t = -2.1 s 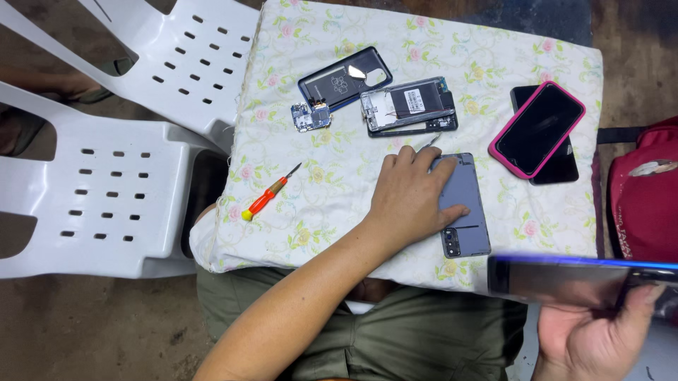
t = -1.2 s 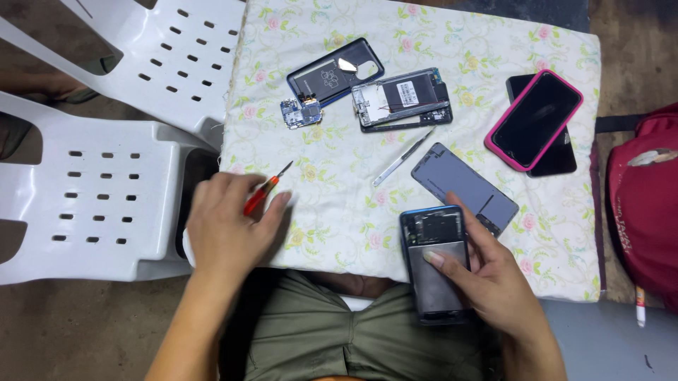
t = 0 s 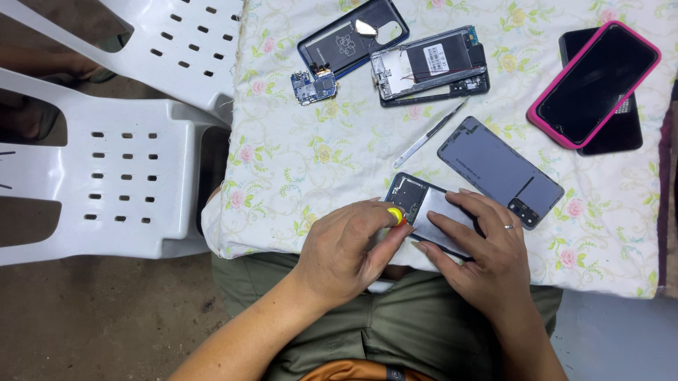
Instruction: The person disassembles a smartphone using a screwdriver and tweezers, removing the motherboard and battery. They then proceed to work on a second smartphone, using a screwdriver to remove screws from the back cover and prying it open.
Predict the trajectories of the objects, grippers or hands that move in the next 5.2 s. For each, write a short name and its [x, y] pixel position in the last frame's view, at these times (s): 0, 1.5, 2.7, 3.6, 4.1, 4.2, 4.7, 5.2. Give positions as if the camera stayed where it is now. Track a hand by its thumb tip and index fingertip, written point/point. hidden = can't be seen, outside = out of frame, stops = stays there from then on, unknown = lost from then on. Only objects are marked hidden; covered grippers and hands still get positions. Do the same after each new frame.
opened smartphone with exposed silver battery: [440, 216] [448, 224] [446, 221] [442, 227] [451, 224] [443, 228] [439, 226] [445, 226]
orange screwdriver with yellow cap: [400, 219] [415, 234] [405, 216] [414, 181] [441, 199] [433, 187] [422, 184] [428, 187]
left hand: [408, 230]/[390, 214] [429, 239]/[419, 224] [422, 227]/[399, 197] [427, 189]/[403, 160] [449, 214]/[459, 178] [452, 185]/[447, 161] [447, 185]/[427, 163] [443, 199]/[437, 161]
right hand: [423, 247]/[432, 216] [486, 247]/[489, 219] [419, 258]/[427, 221] [432, 242]/[433, 229] [435, 242]/[437, 228] [432, 243]/[432, 230] [436, 241]/[438, 226] [443, 233]/[446, 218]

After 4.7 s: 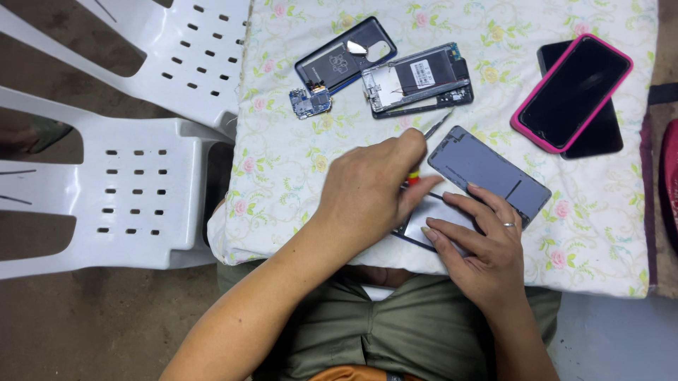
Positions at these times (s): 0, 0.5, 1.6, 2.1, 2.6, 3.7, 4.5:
orange screwdriver with yellow cap: [413, 180] [417, 182] [410, 184] [384, 171] [393, 180] [394, 180] [392, 174]
left hand: [435, 179]/[415, 158] [431, 192]/[423, 156] [428, 191]/[382, 158] [397, 174]/[371, 149] [409, 180]/[391, 161] [410, 179]/[394, 158] [413, 173]/[393, 150]

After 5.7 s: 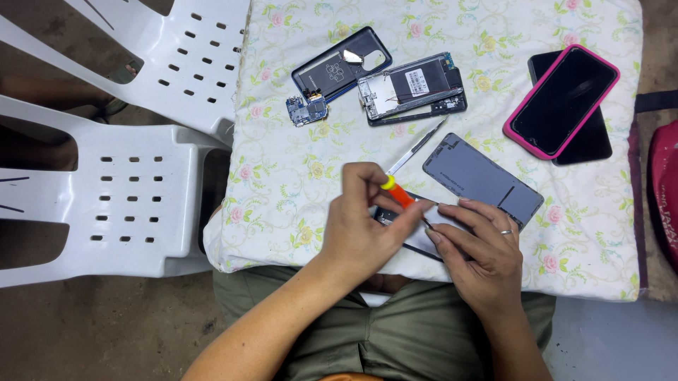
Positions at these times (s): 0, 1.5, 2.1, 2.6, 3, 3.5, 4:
orange screwdriver with yellow cap: [405, 200] [386, 195] [393, 193] [387, 191] [382, 189] [385, 185] [376, 186]
left hand: [426, 206]/[381, 177] [404, 190]/[383, 179] [403, 195]/[398, 174] [392, 198]/[384, 175] [398, 192]/[378, 171] [389, 196]/[379, 168] [393, 191]/[350, 167]
right hand: [433, 238]/[434, 225] [447, 234]/[457, 226] [448, 230]/[459, 223] [449, 230]/[457, 223] [449, 228]/[460, 221] [449, 229]/[459, 222] [442, 239]/[456, 223]

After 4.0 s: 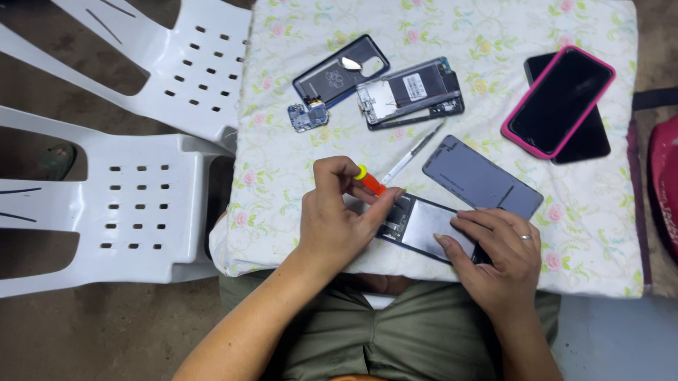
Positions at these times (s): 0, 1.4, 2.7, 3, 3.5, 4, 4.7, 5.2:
orange screwdriver with yellow cap: [377, 187] [380, 209] [384, 202] [376, 207] [382, 207] [380, 200] [361, 188] [363, 187]
left hand: [394, 193]/[351, 169] [403, 205]/[386, 188] [397, 210]/[385, 184] [396, 208]/[372, 195] [393, 220]/[386, 190] [385, 212]/[372, 186] [373, 192]/[331, 179] [377, 190]/[335, 174]
right hand: [444, 240]/[458, 224] [442, 240]/[457, 225] [445, 239]/[457, 225] [444, 240]/[458, 226] [442, 237]/[457, 222] [443, 238]/[454, 224] [454, 240]/[465, 242] [451, 241]/[460, 234]

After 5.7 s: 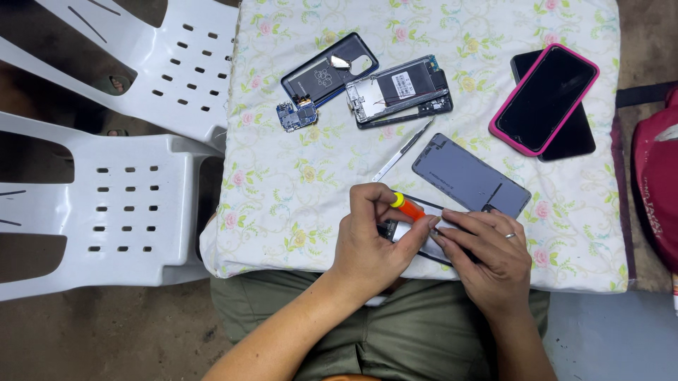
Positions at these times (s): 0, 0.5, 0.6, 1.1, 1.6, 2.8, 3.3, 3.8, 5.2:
orange screwdriver with yellow cap: [415, 213] [349, 221] [351, 223] [372, 239] [363, 232] [359, 225] [369, 221] [355, 210] [348, 216]
left hand: [429, 220]/[388, 197] [362, 227]/[325, 211] [364, 228]/[331, 214] [364, 250]/[367, 232] [371, 237]/[368, 225] [376, 232]/[357, 214] [370, 235]/[362, 212] [371, 216]/[329, 193] [363, 220]/[326, 199]
right hand: [440, 239]/[444, 229] [500, 205]/[499, 190] [499, 213]/[496, 199] [463, 234]/[474, 227] [467, 234]/[474, 226] [475, 236]/[474, 226] [472, 237]/[472, 225] [466, 237]/[471, 225] [450, 244]/[470, 228]

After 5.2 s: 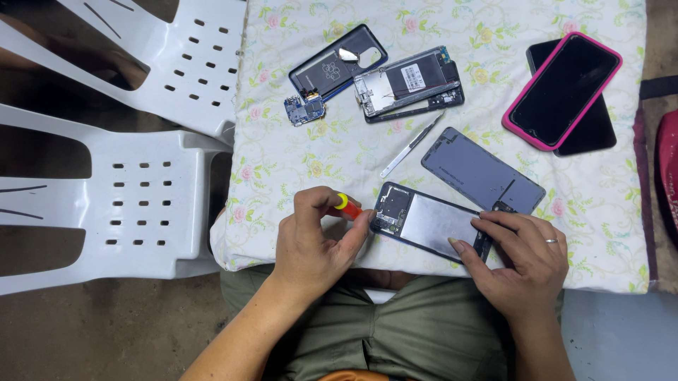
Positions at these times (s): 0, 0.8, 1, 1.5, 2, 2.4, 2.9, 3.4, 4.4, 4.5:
opened smartphone with exposed silver battery: [431, 223] [439, 227] [439, 227] [435, 223] [435, 222] [434, 222] [435, 222] [432, 222] [404, 206] [398, 207]
orange screwdriver with yellow cap: [354, 212] [445, 204] [466, 217] [478, 221] [480, 222] [476, 222] [475, 221] [483, 228] [501, 244] [495, 231]
left hand: [369, 216]/[331, 195] [460, 214]/[419, 192] [478, 229]/[451, 201] [486, 234]/[475, 209] [491, 233]/[477, 212] [491, 233]/[473, 210] [487, 233]/[468, 210] [499, 248]/[500, 237] [518, 252]/[518, 224] [514, 231]/[503, 216]
right hand: [458, 241]/[479, 225] [510, 206]/[515, 198] [508, 218]/[520, 190] [475, 273]/[501, 234] [472, 273]/[495, 239] [471, 273]/[494, 238] [472, 272]/[495, 238] [476, 269]/[499, 240] [479, 268]/[499, 240] [469, 276]/[497, 238]

